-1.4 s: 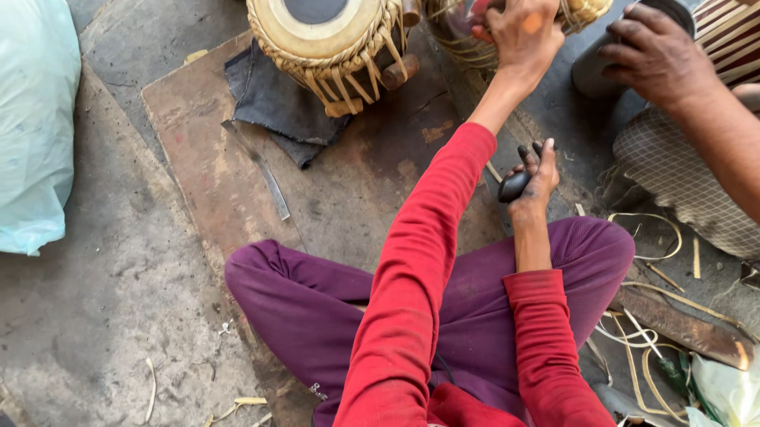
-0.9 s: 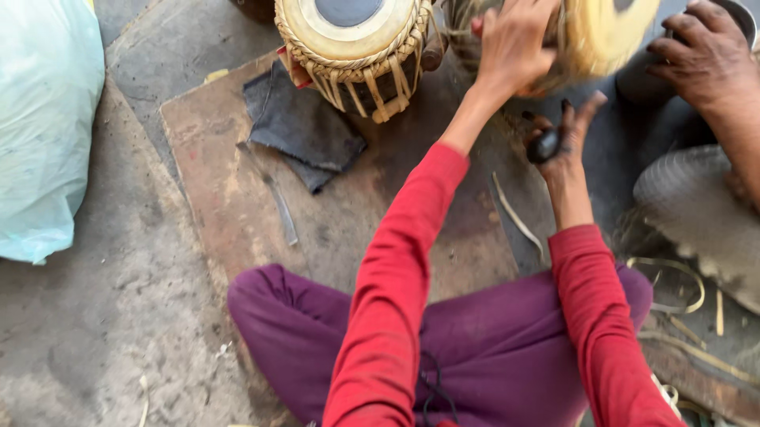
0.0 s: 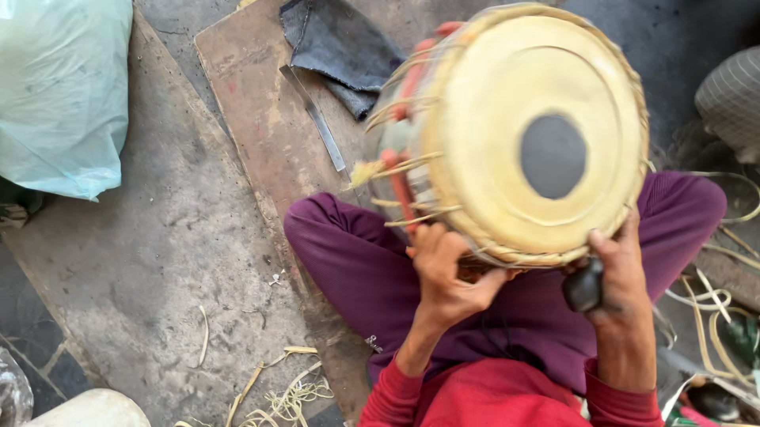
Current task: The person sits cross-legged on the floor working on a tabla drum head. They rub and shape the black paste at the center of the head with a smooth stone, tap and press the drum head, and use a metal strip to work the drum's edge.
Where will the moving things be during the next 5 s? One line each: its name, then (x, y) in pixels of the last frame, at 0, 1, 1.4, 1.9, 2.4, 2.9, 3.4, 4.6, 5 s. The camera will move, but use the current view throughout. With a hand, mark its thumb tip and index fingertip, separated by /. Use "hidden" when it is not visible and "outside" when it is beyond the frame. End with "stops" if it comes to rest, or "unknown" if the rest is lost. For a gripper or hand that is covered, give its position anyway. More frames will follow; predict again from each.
large tabla drum with red pegs: (513, 136) (492, 172) (488, 177) (488, 177) (488, 177) (488, 177) (488, 177) (488, 177) (485, 171)
smooth black stone: (583, 288) (513, 308) (513, 308) hidden hidden hidden hidden hidden hidden
dark grey cloth: (340, 53) (340, 53) (340, 53) (372, 45) (363, 44) (355, 39) (357, 38) (351, 43) (351, 43)
left hand: (503, 261)/(475, 253) (459, 305)/(429, 287) (334, 96)/(323, 58) outside (379, 108)/(372, 99) (377, 103)/(367, 89) (374, 96)/(363, 83) (370, 86)/(373, 65) (400, 124)/(407, 71)
right hand: (595, 233)/(619, 185) (574, 318)/(597, 303) (557, 135)/(590, 108) (530, 92)/(552, 50) (427, 55)/(417, 49) (408, 76)/(426, 67) (392, 28)/(372, 13) outside (559, 187)/(558, 154)

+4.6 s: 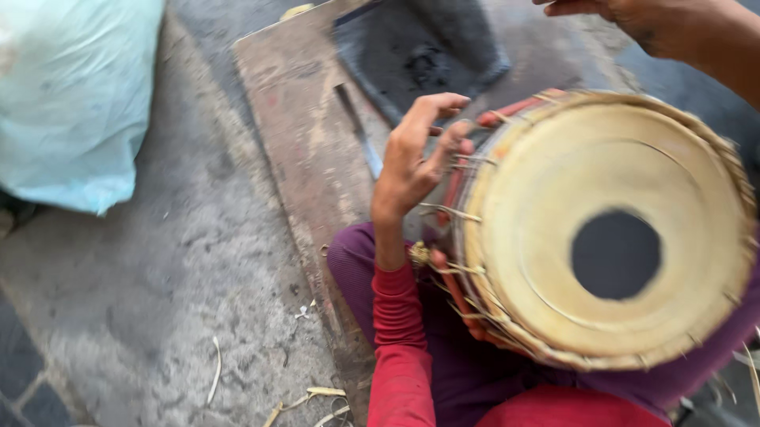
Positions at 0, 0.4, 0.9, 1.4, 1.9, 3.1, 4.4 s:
large tabla drum with red pegs: (596, 229) (582, 224) stops
left hand: (464, 122)/(462, 98) (496, 168)/(507, 111) (482, 176)/(498, 132) (486, 177)/(502, 133) (485, 178)/(499, 132) outside/(324, 406) (512, 196)/(496, 148)
right hand: (580, 12)/outside (683, 254)/(698, 223) (627, 294)/(619, 282) (642, 287)/(625, 265) (577, 316)/(584, 258) (617, 322)/(636, 285) (633, 303)/(607, 285)

